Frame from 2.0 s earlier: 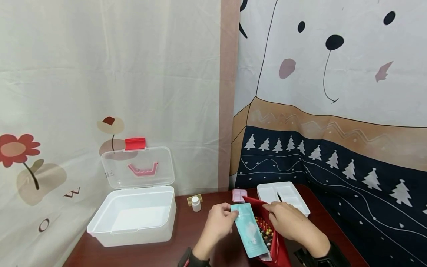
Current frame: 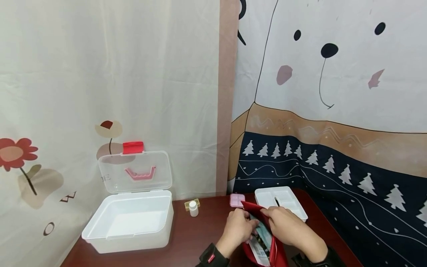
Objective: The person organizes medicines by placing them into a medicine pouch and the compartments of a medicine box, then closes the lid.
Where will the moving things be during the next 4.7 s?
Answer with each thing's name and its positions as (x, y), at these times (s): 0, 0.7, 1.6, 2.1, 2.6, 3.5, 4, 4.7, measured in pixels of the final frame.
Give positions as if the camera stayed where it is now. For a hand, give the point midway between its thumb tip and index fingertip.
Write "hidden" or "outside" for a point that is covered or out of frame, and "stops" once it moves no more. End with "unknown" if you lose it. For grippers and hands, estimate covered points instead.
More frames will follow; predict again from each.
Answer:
teal flat packet: (263, 234) (222, 232) stops
red zippered pouch: (266, 239) (265, 237) (253, 231) (228, 232) (224, 233) (223, 233) (225, 234) (218, 236)
left hand: (258, 226) (244, 235) (233, 232) (212, 226) (211, 212) (213, 203) stops
right hand: (265, 218) (266, 218) (257, 218) (231, 216) (223, 216) (222, 199) stops

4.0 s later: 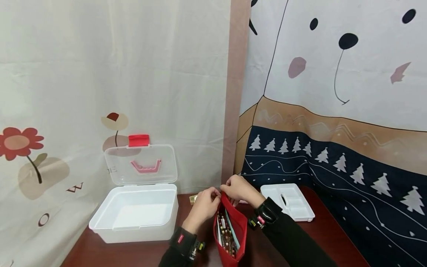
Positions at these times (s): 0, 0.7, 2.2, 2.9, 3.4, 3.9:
red zippered pouch: (231, 231) (224, 232) (233, 227) (230, 221) stops
left hand: (220, 198) (219, 199) (225, 229) (231, 255) (232, 252) (237, 253)
right hand: (226, 194) (225, 194) (231, 189) (230, 185) (230, 187) (230, 182)

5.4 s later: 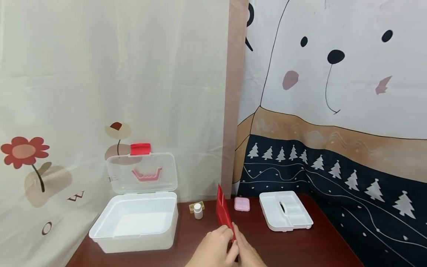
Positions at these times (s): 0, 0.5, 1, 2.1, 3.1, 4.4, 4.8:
red zippered pouch: (224, 214) (237, 217) (225, 215) (139, 209) (146, 218) stops
left hand: (238, 246) (218, 222) (199, 200) (109, 205) (123, 213) (225, 234) (258, 227)
right hand: (229, 242) (245, 232) (243, 221) (167, 205) (176, 214) (239, 225) (288, 207)

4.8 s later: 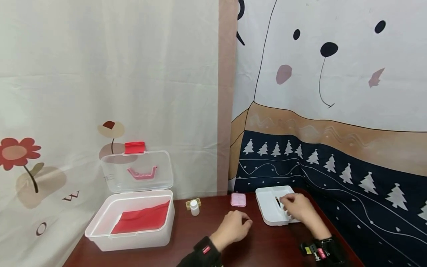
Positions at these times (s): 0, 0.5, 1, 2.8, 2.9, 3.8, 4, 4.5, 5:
white compartment tray: (278, 205) (280, 205) (278, 204) (218, 243) stops
left hand: (253, 224) (268, 220) (262, 219) unknown
right hand: (283, 203) (306, 207) (302, 209) (243, 248) (243, 247) (246, 224) (245, 210) (238, 200) (239, 202)

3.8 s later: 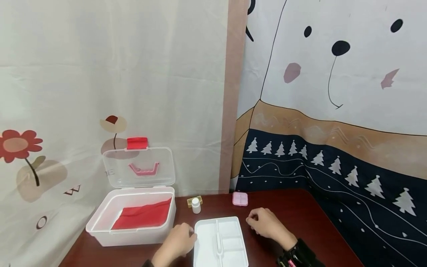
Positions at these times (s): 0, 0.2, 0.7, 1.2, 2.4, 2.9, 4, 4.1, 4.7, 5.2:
small pink pill case: (240, 199) (240, 199) (238, 198) (238, 199) (204, 235) (202, 252) (205, 254) stops
left hand: (194, 236) (195, 239) (195, 239) (196, 240) (196, 239) (196, 238) (196, 239) (196, 238) (195, 240) (195, 224)
right hand: (249, 224) (248, 210) (241, 200) (241, 201) (207, 241) (207, 258) (221, 228) (226, 224) (241, 228) (240, 230)

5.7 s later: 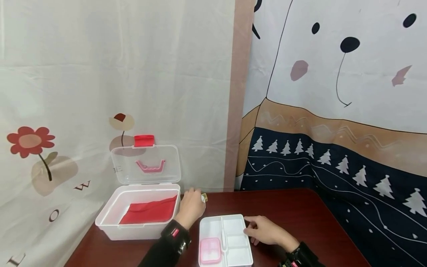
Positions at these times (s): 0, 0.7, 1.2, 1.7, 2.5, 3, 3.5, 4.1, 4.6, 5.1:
small white medicine bottle: (202, 200) (204, 198) (219, 214) (233, 245) (241, 256) stops
gold blister pack: (205, 197) (205, 197) (205, 197) (205, 197) (205, 197) (205, 197) (205, 197) (203, 198) (204, 198) (222, 202)
left hand: (201, 201) (205, 204) (220, 218) (239, 251) (241, 260) (228, 234) (204, 206) (200, 204) (199, 204) (217, 207)

